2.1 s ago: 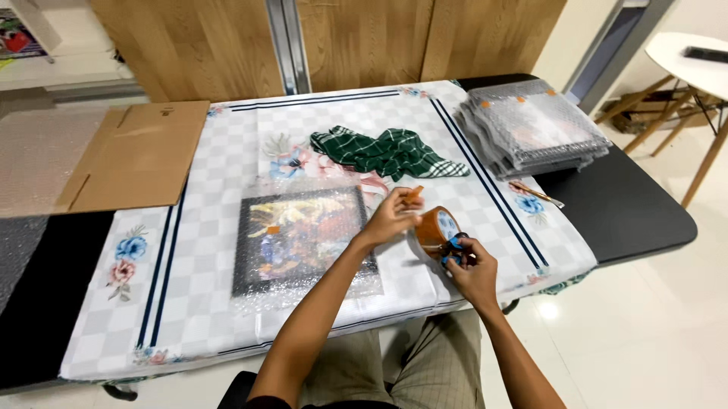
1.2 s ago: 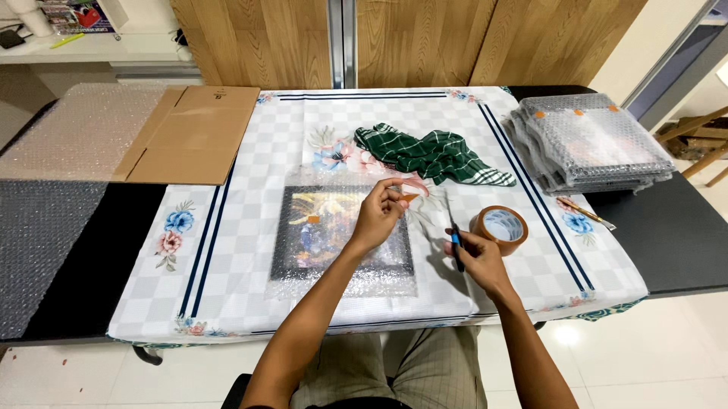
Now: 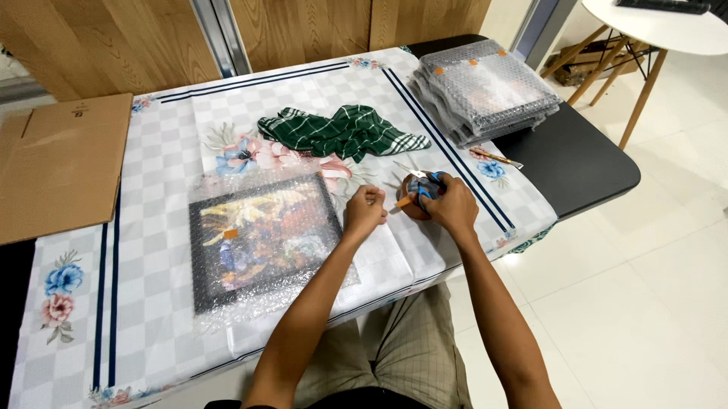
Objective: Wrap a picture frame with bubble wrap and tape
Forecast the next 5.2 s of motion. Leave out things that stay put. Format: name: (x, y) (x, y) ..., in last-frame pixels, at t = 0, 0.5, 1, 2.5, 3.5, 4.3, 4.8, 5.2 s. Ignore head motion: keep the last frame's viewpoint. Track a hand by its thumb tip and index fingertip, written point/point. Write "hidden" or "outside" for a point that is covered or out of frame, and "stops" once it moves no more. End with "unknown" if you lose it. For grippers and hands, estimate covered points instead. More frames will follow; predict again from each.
blue-handled scissors: (422, 185) (443, 239) (428, 224) (399, 228) (359, 227) stops
small piece of brown tape: hidden (406, 204) (406, 203) (374, 207) (237, 180) (242, 156) (257, 156) (245, 158)
left hand: (384, 194)/(380, 191) (400, 210)/(402, 210) (401, 210)/(405, 213) (373, 215)/(374, 210) (214, 207)/(211, 200) (224, 214)/(220, 201) (234, 213)/(239, 207) (221, 204)/(224, 210)
right hand: (419, 200)/(437, 180) (445, 249)/(444, 263) (430, 228)/(430, 247) (414, 241)/(423, 237) (244, 179)/(242, 181) (258, 187)/(244, 154) (264, 184)/(254, 157) (259, 196)/(243, 159)

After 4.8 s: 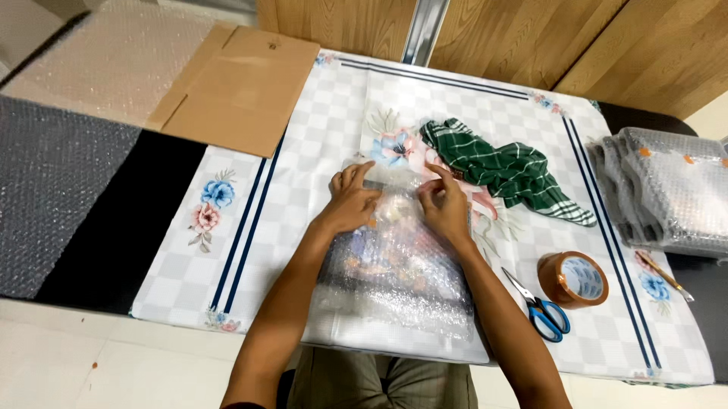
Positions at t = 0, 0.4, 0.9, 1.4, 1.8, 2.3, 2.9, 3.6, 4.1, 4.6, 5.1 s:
small piece of brown tape: (428, 165) (415, 161) (417, 140) (412, 145) (419, 148) (381, 187) (384, 187) (389, 187) (378, 194) (380, 191) (372, 191)
left hand: (375, 205)/(380, 200) (370, 192)/(366, 197) (372, 203)/(371, 209) (371, 202)/(374, 197) (378, 196)/(375, 196) (368, 193)/(371, 190) (380, 188)/(374, 165) (366, 196)/(369, 193) (371, 194)/(369, 198) (376, 194)/(369, 196) (367, 179)/(366, 175)
right hand: (418, 193)/(425, 164) (407, 202)/(414, 162) (408, 182)/(420, 142) (405, 189)/(414, 146) (406, 189)/(417, 148) (388, 183)/(380, 180) (385, 177)/(381, 165) (392, 186)/(390, 185) (385, 192)/(384, 192) (384, 192)/(386, 195) (426, 195)/(430, 179)

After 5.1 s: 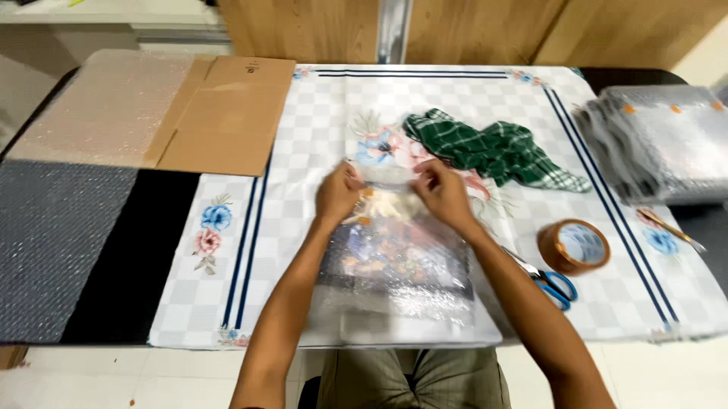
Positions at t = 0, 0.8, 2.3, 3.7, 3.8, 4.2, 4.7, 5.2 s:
left hand: (354, 181)/(353, 177) (542, 250)/(555, 245) (344, 280)/(342, 270) (340, 296)/(338, 287) (336, 295)/(336, 289) (338, 284)/(335, 280) (338, 293)/(340, 286) (345, 294)/(325, 275)
right hand: (413, 187)/(414, 170) (578, 283)/(589, 262) (368, 264)/(344, 262) (348, 275)/(331, 266) (349, 273)/(332, 262) (346, 275)/(326, 251) (339, 282)/(333, 269) (346, 261)/(324, 244)

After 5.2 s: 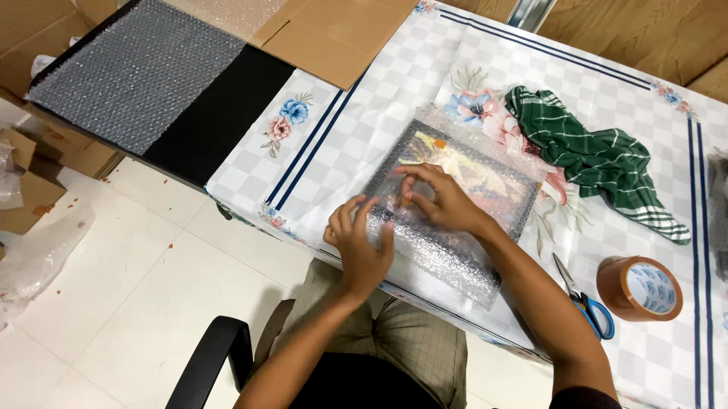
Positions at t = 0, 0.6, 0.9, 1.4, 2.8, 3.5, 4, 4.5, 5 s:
bubble-wrapped picture frame: (452, 207) (450, 208) (448, 207) (446, 204) (443, 207) (455, 211) (449, 202) (463, 189) (506, 133)
small piece of brown tape: (405, 201) (404, 170) (397, 167) (393, 169) (391, 171) (391, 197) (391, 215) (405, 211) (434, 168)
small piece of brown tape: (440, 143) (440, 143) (440, 143) (440, 143) (440, 143) (440, 143) (440, 143) (494, 121) (552, 61)
left hand: (392, 224)/(380, 200) (380, 194)/(374, 176) (382, 177)/(383, 165) (383, 174)/(382, 169) (391, 173)/(385, 173) (430, 148)/(431, 141) (400, 158)/(390, 153) (405, 153)/(403, 138) (415, 122)/(420, 86)
right hand: (404, 196)/(392, 170) (399, 165)/(394, 129) (400, 163)/(398, 130) (395, 166)/(397, 137) (447, 169)/(443, 123) (481, 272)/(507, 246) (511, 236)/(518, 237) (530, 221)/(536, 223) (572, 187)/(584, 167)

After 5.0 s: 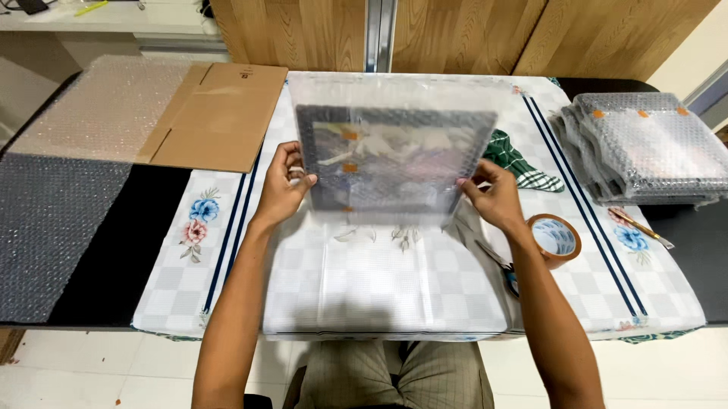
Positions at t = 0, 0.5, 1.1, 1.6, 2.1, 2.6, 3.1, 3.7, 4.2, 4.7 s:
bubble-wrapped picture frame: (389, 161) (385, 217) (385, 222) stops
brown tape roll: (551, 240) (551, 240) (551, 240) (551, 240) (546, 239) (524, 237) (517, 237) stops
blue-handled scissors: (506, 270) (506, 270) (506, 270) (506, 270) (506, 270) (506, 270) (506, 270) (506, 270) (506, 270) (556, 301)
left hand: (315, 178)/(306, 148) (317, 216)/(327, 215) (363, 186)/(366, 178) (360, 190)/(363, 174) (462, 226)/(471, 211) (545, 259)/(542, 192) (520, 267)/(543, 194) (530, 253)/(539, 211) (535, 222)/(535, 218) (538, 214)/(535, 218)
right hand: (458, 181)/(458, 164) (451, 209)/(444, 207) (395, 193)/(395, 173) (397, 192)/(405, 173) (529, 243)/(533, 224) (543, 261)/(545, 249) (540, 236)/(540, 231) (546, 227)/(542, 229) (552, 231)/(580, 214) (572, 318)/(570, 307)

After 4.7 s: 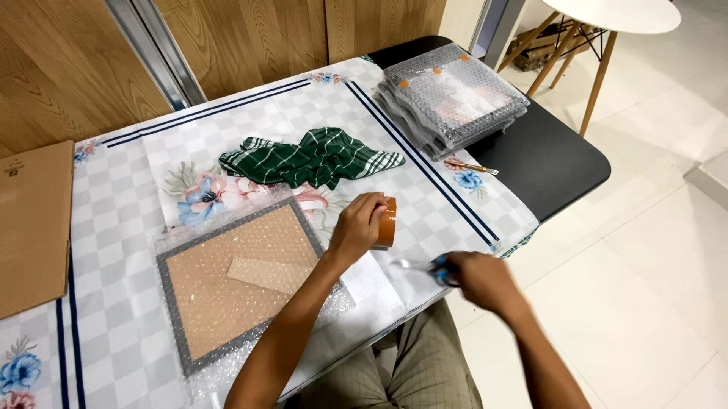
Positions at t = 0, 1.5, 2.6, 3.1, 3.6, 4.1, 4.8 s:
brown tape roll: (383, 222) (384, 223) (385, 223) (386, 228) (382, 229) (369, 253) (369, 253)
blue-handled scissors: (435, 268) (440, 213) (428, 209) (438, 228) (441, 234) stops
small piece of brown tape: hidden hidden hidden hidden (377, 199) (336, 209) (325, 281)
left hand: (385, 205)/(386, 209) (385, 222)/(387, 202) (385, 228)/(386, 206) (387, 225)/(385, 204) (373, 200)/(374, 196) (336, 234)/(334, 205) (311, 321)/(310, 317)
right hand: (451, 278)/(447, 268) (448, 227)/(444, 203) (433, 218)/(423, 205) (446, 239)/(446, 225) (382, 243)/(388, 224) (357, 210)/(354, 195) (331, 300)/(323, 272)

